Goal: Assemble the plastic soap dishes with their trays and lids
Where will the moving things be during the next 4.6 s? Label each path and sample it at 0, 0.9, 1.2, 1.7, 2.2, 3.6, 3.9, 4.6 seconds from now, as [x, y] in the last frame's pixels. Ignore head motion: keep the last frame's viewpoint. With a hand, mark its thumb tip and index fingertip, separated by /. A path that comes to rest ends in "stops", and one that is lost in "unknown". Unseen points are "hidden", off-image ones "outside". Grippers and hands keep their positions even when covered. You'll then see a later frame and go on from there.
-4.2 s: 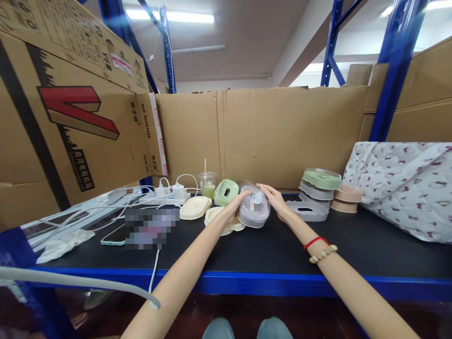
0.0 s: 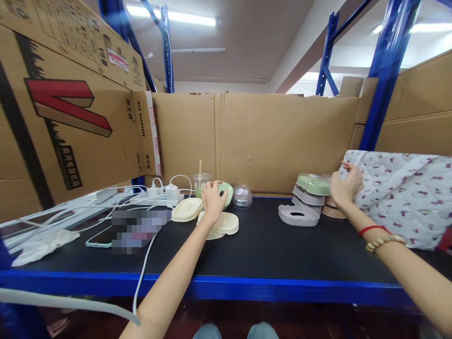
green slotted soap tray: [223, 194] [221, 196] [223, 196] [226, 197] [226, 204] [230, 194] [227, 193] [221, 191]
cream soap dish base: [187, 208] [189, 206] [195, 197] [214, 183] [226, 184] [226, 207] [226, 201] [221, 197]
left hand: [223, 190]/[223, 185] [203, 206]/[190, 199] [207, 202]/[190, 187] [211, 168]/[217, 181] [220, 176]/[225, 176] [215, 184]/[223, 185] unknown
right hand: [335, 173]/[336, 164] [220, 212]/[222, 200] [227, 205]/[231, 198] [230, 204]/[232, 204] [231, 204]/[234, 210] [236, 189]/[235, 198] [233, 188]/[231, 193] [243, 189]/[240, 190]

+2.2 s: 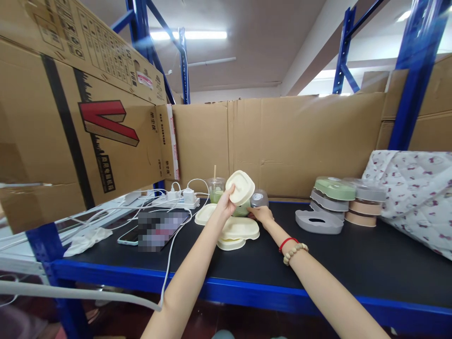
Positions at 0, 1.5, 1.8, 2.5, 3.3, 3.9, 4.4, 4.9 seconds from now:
green slotted soap tray: [240, 208] [244, 198] [242, 197] [235, 195] [244, 201] [242, 201] [242, 201] [247, 191]
cream soap dish base: [240, 187] [241, 211] [241, 205] [236, 200] [243, 207] [242, 209] [242, 209] [247, 198]
clear plastic lid: [259, 198] [259, 198] [259, 198] [259, 198] [260, 200] [249, 190] [241, 194] [247, 185]
left hand: [234, 180]/[239, 180] [229, 188]/[237, 189] unknown
right hand: [245, 208]/[248, 214] [250, 193]/[249, 202] [247, 192]/[245, 197] [258, 193]/[254, 194] [248, 214]/[257, 196] [244, 196]/[247, 185] [237, 205]/[240, 189] [254, 185]/[254, 186]

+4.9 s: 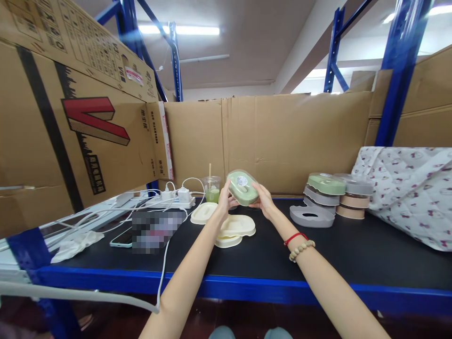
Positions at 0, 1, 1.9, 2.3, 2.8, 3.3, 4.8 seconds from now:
green slotted soap tray: [242, 188] [291, 202] [294, 205] stops
clear plastic lid: [242, 183] [291, 196] [295, 198] stops
lavender slotted soap tray: hidden [230, 197] [230, 197] [228, 198] [238, 176] [249, 179] [238, 195]
cream soap dish base: [237, 225] [237, 225] [237, 225] [237, 226] [242, 209] [254, 196] [238, 200]
right hand: [249, 183]/[250, 184] [290, 196]/[310, 195] [249, 204]/[246, 201] [237, 216]/[236, 213] [245, 199]/[246, 202] [259, 180]/[254, 185] [248, 186]/[244, 194]

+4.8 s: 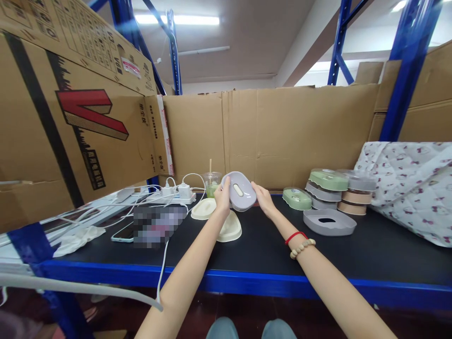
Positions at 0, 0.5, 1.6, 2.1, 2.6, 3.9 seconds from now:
lavender slotted soap tray: [239, 190] [240, 192] [239, 195] [238, 194] [236, 190] [278, 196]
clear plastic lid: hidden [258, 197] [241, 189] [237, 186] [236, 184] [278, 190]
right hand: [249, 182]/[245, 190] [249, 205]/[252, 190] [237, 195]/[237, 185] [242, 187]/[239, 183] [247, 182]/[244, 187] [280, 186]/[298, 186]

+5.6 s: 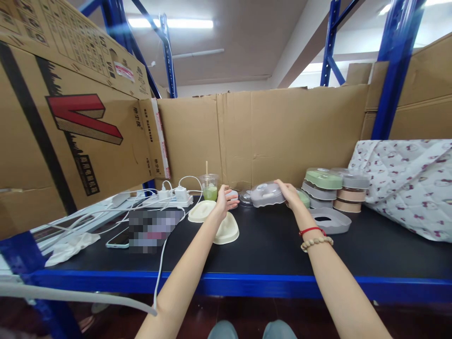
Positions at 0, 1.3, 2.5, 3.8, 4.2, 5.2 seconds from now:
lavender slotted soap tray: [267, 196] [297, 190] stops
clear plastic lid: [267, 190] [296, 183] stops
lavender slotted soap tray: [232, 197] [232, 197] [238, 202] [231, 188] [238, 184] [243, 193]
cream soap dish base: [201, 211] [201, 211] [216, 207] [231, 203] [237, 199] [243, 197]
left hand: [226, 187]/[232, 189] [228, 196]/[229, 194] [215, 207]/[211, 203] [225, 181]/[229, 188] [236, 186]/[233, 186] [243, 184]/[240, 192]
right hand: [276, 179]/[279, 184] [283, 187]/[288, 176] [237, 214]/[235, 208] [237, 200]/[230, 199] [241, 188]/[246, 180] [254, 179]/[248, 188]

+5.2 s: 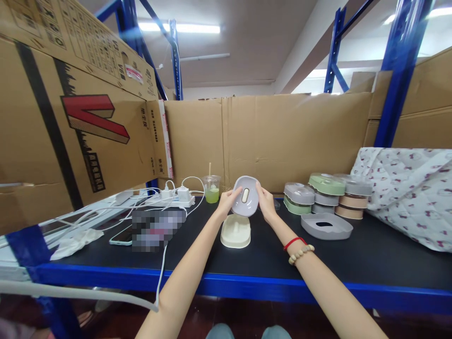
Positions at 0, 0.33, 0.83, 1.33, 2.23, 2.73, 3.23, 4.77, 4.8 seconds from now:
lavender slotted soap tray: [245, 195] [238, 191] [238, 195] [237, 197] [239, 194] [275, 200] [274, 199] [280, 204] [280, 204]
cream soap dish base: [245, 200] [238, 200] [238, 203] [237, 204] [239, 202] hidden hidden hidden hidden
clear plastic lid: [275, 203] [261, 201] [257, 203] [240, 190] [239, 188] [275, 194] [273, 194] [280, 199] [280, 199]
cream soap dish base: [235, 232] [235, 232] [235, 232] [235, 232] [235, 232] [235, 232] [231, 222] [231, 198] [231, 198]
left hand: [245, 186]/[242, 194] [232, 188]/[233, 188] [230, 191]/[233, 191] [229, 187]/[236, 187] [236, 185]/[238, 186] [251, 213]/[240, 206] [248, 203]/[231, 199] [223, 194]/[223, 191] [223, 195]/[223, 191]
right hand: [256, 181]/[250, 190] [254, 208]/[258, 195] [248, 207]/[251, 199] [242, 192]/[244, 186] [247, 189]/[247, 190] [274, 191]/[285, 191] [268, 199]/[279, 188] [257, 205]/[256, 200] [260, 204]/[261, 198]

